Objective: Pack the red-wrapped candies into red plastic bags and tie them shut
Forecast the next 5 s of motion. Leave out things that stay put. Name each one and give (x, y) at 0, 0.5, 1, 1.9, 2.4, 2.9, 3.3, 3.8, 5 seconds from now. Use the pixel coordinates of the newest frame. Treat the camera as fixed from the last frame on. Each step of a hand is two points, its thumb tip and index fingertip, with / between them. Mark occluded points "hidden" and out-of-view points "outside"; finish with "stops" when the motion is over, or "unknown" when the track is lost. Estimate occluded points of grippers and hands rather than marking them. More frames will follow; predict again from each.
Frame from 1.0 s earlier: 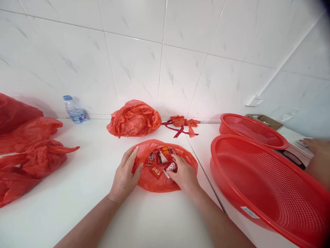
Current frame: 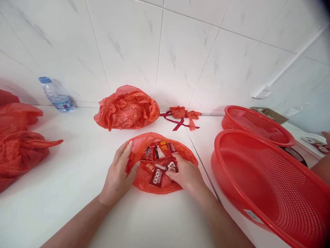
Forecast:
red plastic bag: (161, 163) (162, 163) (161, 164) (156, 169) (157, 171) (156, 175) (156, 174) (155, 170) (155, 174)
red candy packet with gold character: (162, 149) (162, 149) (162, 149) (162, 149) (162, 149) (153, 162) (152, 163) (153, 161) (157, 156)
dark red candy with white emblem: (171, 166) (170, 163) (164, 172) stops
dark red candy with white lettering: (172, 148) (172, 148) (172, 148) (172, 148) (172, 148) (169, 152) (166, 154) (163, 158) hidden
red candy with black and white character: (148, 153) (148, 153) (148, 153) (148, 153) (148, 153) (148, 153) (146, 159) (142, 168) (143, 166)
left hand: (138, 161)/(133, 141) (138, 162)/(132, 141) (135, 162)/(130, 140) (118, 151)/(119, 153) (121, 151)/(130, 152) (122, 159)/(123, 152) (141, 171)/(150, 169) (144, 178)/(143, 153) (147, 172)/(142, 155)
right hand: (169, 172)/(172, 154) (175, 159)/(178, 150) (186, 161)/(184, 147) (188, 150)/(187, 155) (186, 156)/(187, 146) (161, 174)/(154, 167) (161, 164)/(154, 159) (160, 150)/(158, 153) (157, 159)/(160, 144)

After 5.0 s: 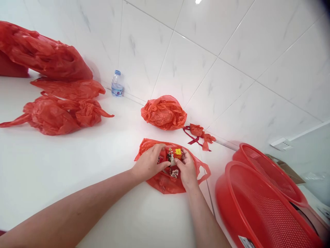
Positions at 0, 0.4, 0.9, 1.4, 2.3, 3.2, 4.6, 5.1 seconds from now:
red candy packet with gold character: (174, 156) (166, 155) (168, 154) (166, 156) (164, 150) (172, 157) (169, 160) (168, 159)
left hand: (168, 163)/(167, 149) (161, 154)/(167, 150) (160, 156)/(166, 154) (161, 159)/(166, 147) (159, 153)/(162, 142) (165, 161)/(167, 144) (169, 159)/(165, 143) (167, 158)/(167, 146)
right hand: (176, 157)/(180, 147) (178, 156)/(174, 154) (175, 161)/(175, 152) (178, 157)/(177, 153) (181, 156)/(178, 154) (177, 156)/(180, 163) (171, 160)/(167, 156) (173, 159)/(166, 158)

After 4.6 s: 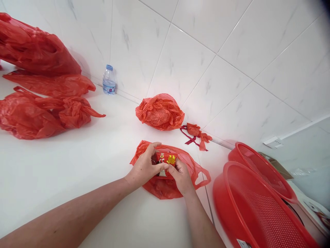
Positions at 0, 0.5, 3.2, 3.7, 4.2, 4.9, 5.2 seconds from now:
red candy packet with gold character: (166, 164) (165, 163) hidden hidden hidden (169, 156) (169, 160)

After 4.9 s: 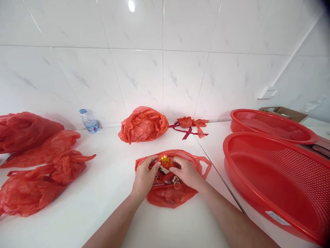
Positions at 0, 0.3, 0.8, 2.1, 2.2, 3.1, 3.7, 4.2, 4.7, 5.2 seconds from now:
red plastic bag: (169, 179) (169, 179) (169, 179) (166, 186) (164, 188) (157, 206) (164, 174) (165, 193) stops
red candy packet with gold character: (165, 163) (166, 167) (165, 164) (155, 164) (154, 164) (149, 162) (151, 165) (158, 162) (157, 164) (165, 169)
left hand: (159, 162)/(160, 158) (160, 166)/(162, 165) (165, 174)/(155, 153) (153, 173)/(144, 155) (152, 174)/(143, 155) (150, 171)/(140, 153) (150, 171)/(139, 158) (153, 171)/(149, 158) (153, 172)/(152, 161) (161, 175)/(161, 167)
right hand: (171, 167)/(167, 164) (170, 168)/(170, 168) (172, 165)/(176, 170) (191, 197)/(183, 199) (191, 197)/(183, 200) (173, 182)/(173, 187) (171, 169)/(171, 175) (176, 161)/(171, 159) (171, 168)/(166, 168) (176, 164)/(174, 169)

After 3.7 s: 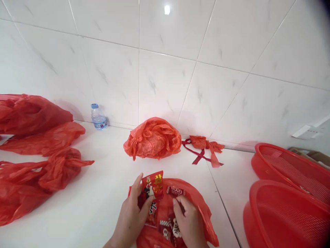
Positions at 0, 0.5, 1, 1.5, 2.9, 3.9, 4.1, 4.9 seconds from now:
red plastic bag: (169, 215) outside outside outside outside outside outside outside
red candy packet with gold character: (153, 186) (163, 194) (161, 199) (173, 215) (173, 212) (167, 211) (163, 204) (164, 205)
dark red candy with white lettering: (176, 192) (180, 189) hidden hidden hidden hidden hidden (184, 194)
left hand: (150, 193)/(140, 173) (154, 198)/(153, 179) (154, 200)/(156, 184) (163, 210)/(166, 198) (163, 212)/(164, 203) (162, 211)/(162, 190) (155, 200)/(157, 192) (155, 199)/(155, 195)
right hand: (175, 198)/(174, 205) (183, 191)/(178, 185) (177, 199)/(170, 197) (187, 204)/(181, 205) (175, 214)/(170, 202) (179, 206)/(170, 189) (182, 200)/(176, 184) (188, 195)/(184, 184)

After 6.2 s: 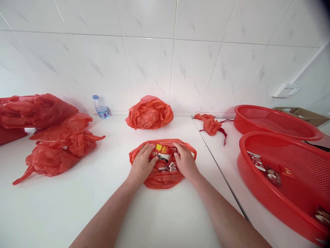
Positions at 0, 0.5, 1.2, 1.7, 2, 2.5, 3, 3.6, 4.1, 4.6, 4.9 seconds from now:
dark red candy with white lettering: (163, 169) (162, 167) (164, 169) (162, 165) (156, 158) (163, 162) (164, 165) hidden hidden (163, 168) (163, 168)
dark red candy with white emblem: (173, 167) (171, 163) (176, 160) (174, 161) hidden hidden hidden (177, 162) (177, 162) hidden hidden
red candy with black and white character: hidden hidden hidden hidden hidden hidden (152, 161) (148, 154) (149, 157) (149, 161) (150, 164)
left hand: (156, 156)/(156, 146) (160, 162)/(161, 152) (164, 166)/(167, 164) (164, 170)/(165, 165) (161, 162)/(161, 150) (161, 159)/(159, 147) (158, 167)/(157, 153) (153, 156)/(153, 148) (149, 156)/(152, 148) (146, 156)/(154, 150) (144, 154)/(151, 148)
right hand: (177, 153)/(172, 144) (166, 166)/(168, 158) (177, 151)/(175, 149) (178, 151)/(174, 148) (171, 154)/(167, 155) (168, 159)/(168, 165) (170, 158)/(168, 160) (156, 181)/(155, 178) (158, 180)/(161, 179) (165, 161)/(169, 163) (167, 161)/(168, 162)

